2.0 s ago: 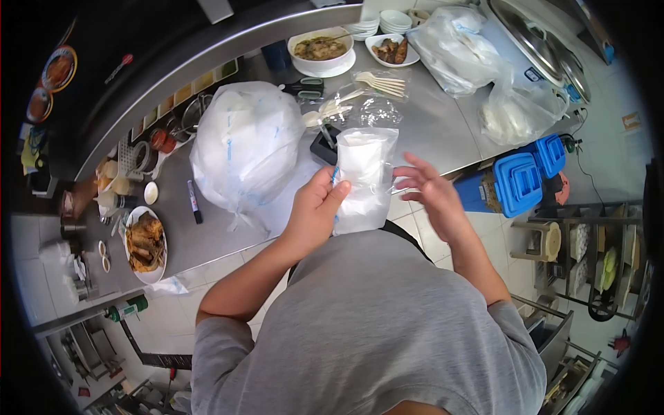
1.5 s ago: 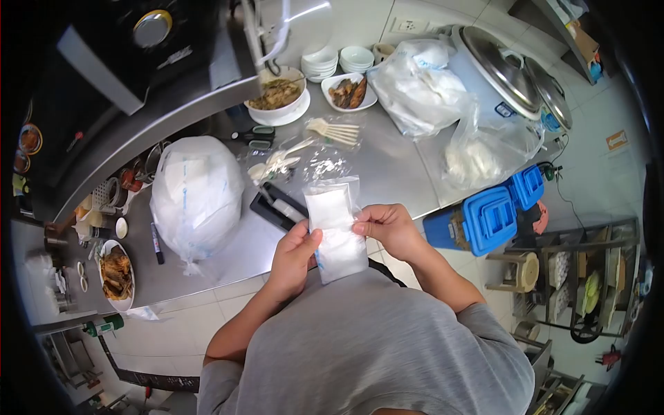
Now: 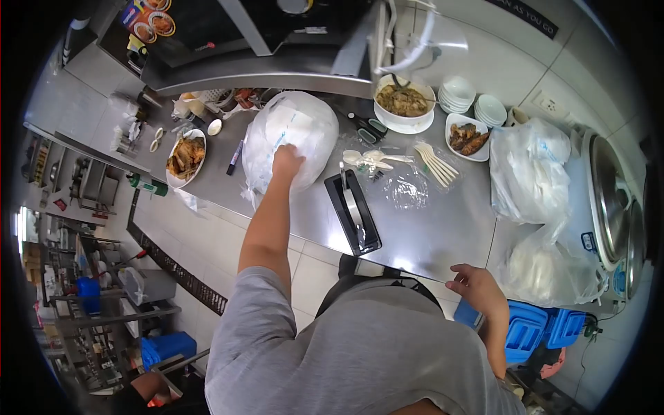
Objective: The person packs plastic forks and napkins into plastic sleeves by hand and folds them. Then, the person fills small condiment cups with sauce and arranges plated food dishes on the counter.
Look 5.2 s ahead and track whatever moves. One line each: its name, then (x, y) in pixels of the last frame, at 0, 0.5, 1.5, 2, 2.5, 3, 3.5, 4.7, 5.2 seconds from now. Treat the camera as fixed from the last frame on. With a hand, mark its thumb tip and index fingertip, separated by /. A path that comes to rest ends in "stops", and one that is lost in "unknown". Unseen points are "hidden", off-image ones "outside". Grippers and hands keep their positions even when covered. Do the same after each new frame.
clear plastic sleeve with white napkin: (294, 135) (290, 130) (441, 225) (444, 224) (444, 224) (444, 224) (444, 224) (436, 226) (437, 240)
white plastic fork: hidden hidden hidden hidden (460, 156) (457, 193) (457, 253) (491, 240) (471, 241)
white plastic spoon: hidden hidden hidden hidden (391, 149) (451, 162) (454, 255) (490, 240) (469, 241)
left hand: (295, 154)/(294, 151) (282, 144)/(279, 145) (452, 237)/(443, 239) (405, 166)/(406, 161) (392, 159)/(382, 149) (453, 165)/(454, 177) (466, 243)/(466, 267) (456, 232)/(446, 225) (453, 233)/(445, 231)
right hand: (449, 285)/(456, 271) (402, 270)/(411, 256) (465, 229)/(468, 224) (463, 188)/(459, 176) (465, 157)/(465, 155) (486, 176)/(484, 179) (481, 243)/(479, 238) (516, 248)/(517, 244) (491, 246)/(490, 244)

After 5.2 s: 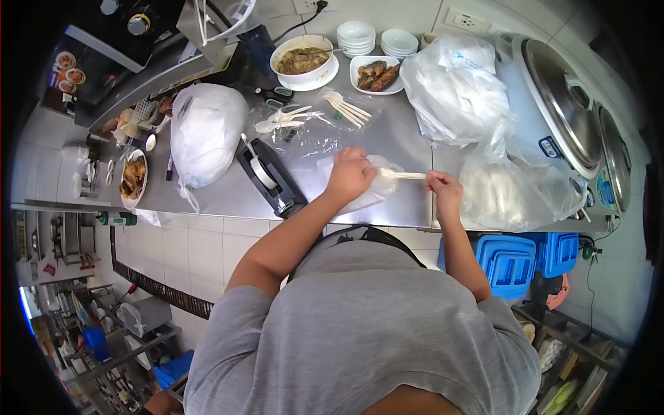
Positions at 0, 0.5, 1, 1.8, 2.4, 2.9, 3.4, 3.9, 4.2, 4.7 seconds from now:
clear plastic sleeve with white napkin: (358, 182) (374, 185) (374, 182) (377, 182) (372, 184) (376, 185) (371, 189) (374, 186) (375, 180) (375, 187)
white plastic fork: (403, 175) (387, 179) (371, 183) (375, 182) hidden hidden hidden (372, 184) stops
white plastic spoon: (400, 175) (385, 180) (369, 184) (373, 183) hidden hidden hidden (370, 185) stops
left hand: (374, 170)/(365, 170) (373, 198)/(365, 169) (365, 205)/(353, 167) (363, 203)/(356, 162) (367, 208)/(355, 159) (361, 210)/(352, 160) (355, 211)/(352, 177) (339, 215)/(338, 204) (336, 204)/(335, 199) (357, 201)/(351, 171)
right hand: (427, 175)/(426, 173) (402, 185)/(405, 181) (423, 174)/(424, 169) (425, 185)/(430, 177) (363, 191)/(375, 158) (360, 200)/(361, 169) (385, 202)/(396, 169) (407, 218)/(402, 200) (413, 214)/(407, 200) (416, 177)/(425, 170)

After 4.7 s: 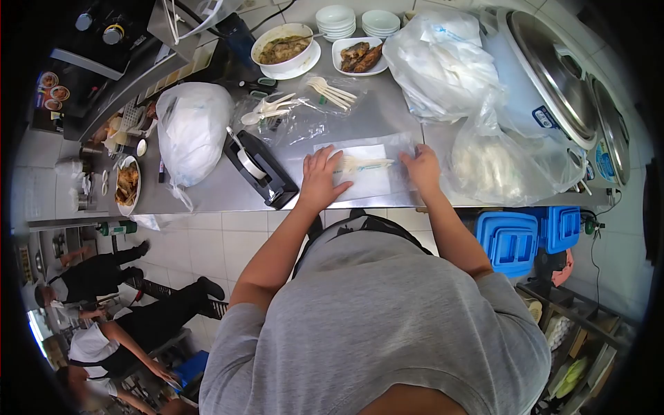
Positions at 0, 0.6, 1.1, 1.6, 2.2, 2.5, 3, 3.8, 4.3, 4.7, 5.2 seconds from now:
clear plastic sleeve with white napkin: (365, 168) (351, 167) (366, 164) (364, 158) (366, 151) (366, 146) (365, 147) (372, 148) (371, 148) (367, 147) (363, 149)
left hand: (348, 184)/(339, 154) (310, 171)/(295, 156) (338, 198)/(332, 173) (335, 195)/(334, 183) (327, 170)/(325, 167) (324, 147)/(325, 148) (326, 142)/(323, 145) (358, 164)/(353, 149) (359, 169)/(358, 146) (356, 173)/(345, 147) (358, 174)/(344, 147)
right hand: (407, 156)/(416, 148) (346, 139)/(340, 127) (413, 147)/(415, 131) (382, 180)/(376, 160) (404, 163)/(405, 164) (406, 147)/(407, 152) (407, 142)/(410, 144) (405, 143)/(411, 145) (366, 176)/(380, 145) (334, 163)/(343, 142) (266, 212)/(277, 188)

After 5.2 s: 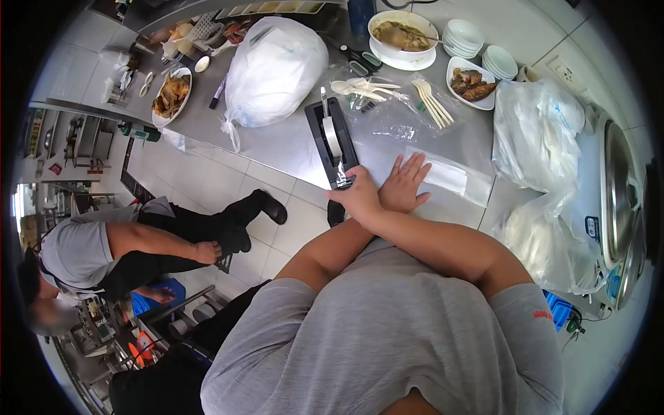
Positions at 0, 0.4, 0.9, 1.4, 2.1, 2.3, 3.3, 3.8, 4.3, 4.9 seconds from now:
clear plastic sleeve with white napkin: (444, 176) (447, 175) (444, 176) (447, 174) (452, 176) (454, 176) (479, 183) (444, 178) (395, 152) (324, 113)
left hand: (428, 196)/(428, 165) (427, 194)/(427, 165) (427, 196)/(427, 164) (428, 195)/(427, 163) (429, 195)/(425, 156) (431, 194)/(425, 156) (443, 196)/(444, 203) (433, 201)/(448, 195) (379, 174)/(393, 159) (314, 126)/(328, 114)
right hand: (328, 193)/(348, 174) (344, 163)/(354, 157) (370, 167)/(368, 164) (433, 148)/(428, 150) (432, 159)/(434, 163) (430, 160)/(432, 161) (519, 174)/(501, 153) (429, 234)/(424, 225) (394, 175)/(393, 173) (342, 141)/(346, 140)

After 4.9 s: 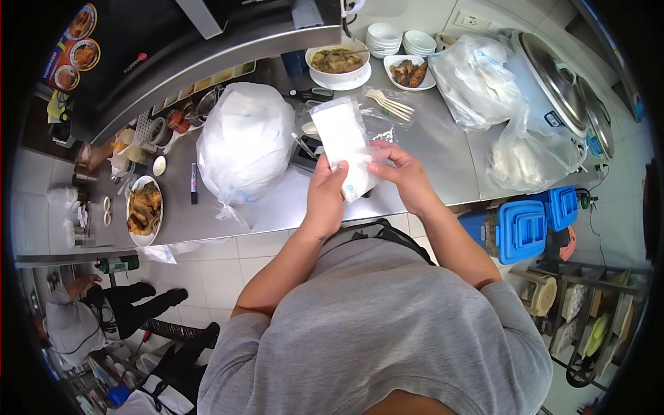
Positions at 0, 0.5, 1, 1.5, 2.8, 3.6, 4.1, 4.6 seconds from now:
clear plastic sleeve with white napkin: (344, 147) (302, 147) (316, 148) (351, 145) hidden hidden hidden hidden
left hand: (346, 161)/(348, 147) (291, 159)/(295, 141) (305, 158)/(309, 144) (338, 149)/(349, 142) (414, 181)/(410, 166) (172, 298)/(170, 285) (121, 265)/(122, 260) (106, 189)/(102, 182)
right hand: (373, 162)/(371, 161) (357, 167)/(362, 174) (389, 180)/(383, 186) (392, 162)/(390, 172) (454, 150)/(439, 117) (182, 286)/(174, 266) (138, 147)/(142, 136) (175, 101)/(181, 101)

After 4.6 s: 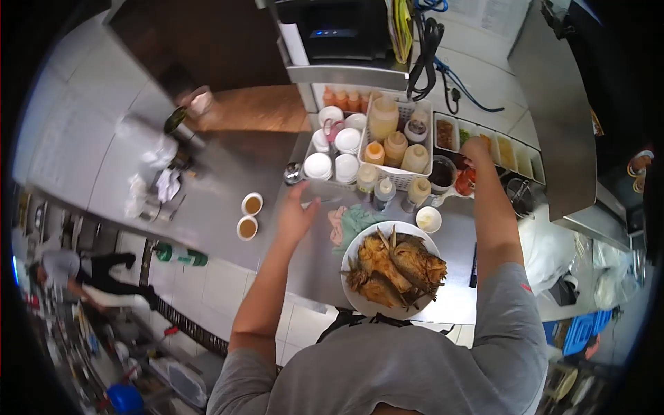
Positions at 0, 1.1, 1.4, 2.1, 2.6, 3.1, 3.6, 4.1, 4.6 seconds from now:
small white condiment cup: hidden (401, 170) (380, 179) (304, 251) (308, 228) (347, 202) (343, 202) (340, 202) (317, 186)
metal spoon: hidden (433, 178) (468, 155) hidden hidden hidden hidden hidden hidden
squeeze bottle of orange sauce: (415, 159) (415, 159) (415, 159) (415, 160) (453, 135) (398, 162) (384, 158) (394, 170) (421, 140)
left hand: (318, 202)/(306, 184) (403, 191)/(394, 130) (384, 200)/(370, 141) (311, 266)/(290, 227) (317, 247)/(298, 196) (353, 221)/(340, 161) unknown
right hand: (456, 146)/(461, 151) (456, 218)/(460, 193) (483, 185)/(487, 164) (412, 171)/(425, 147) (429, 143)/(455, 123) (397, 180)/(370, 161) (382, 175)/(357, 158) (406, 179)/(381, 154) (406, 151)/(428, 132)

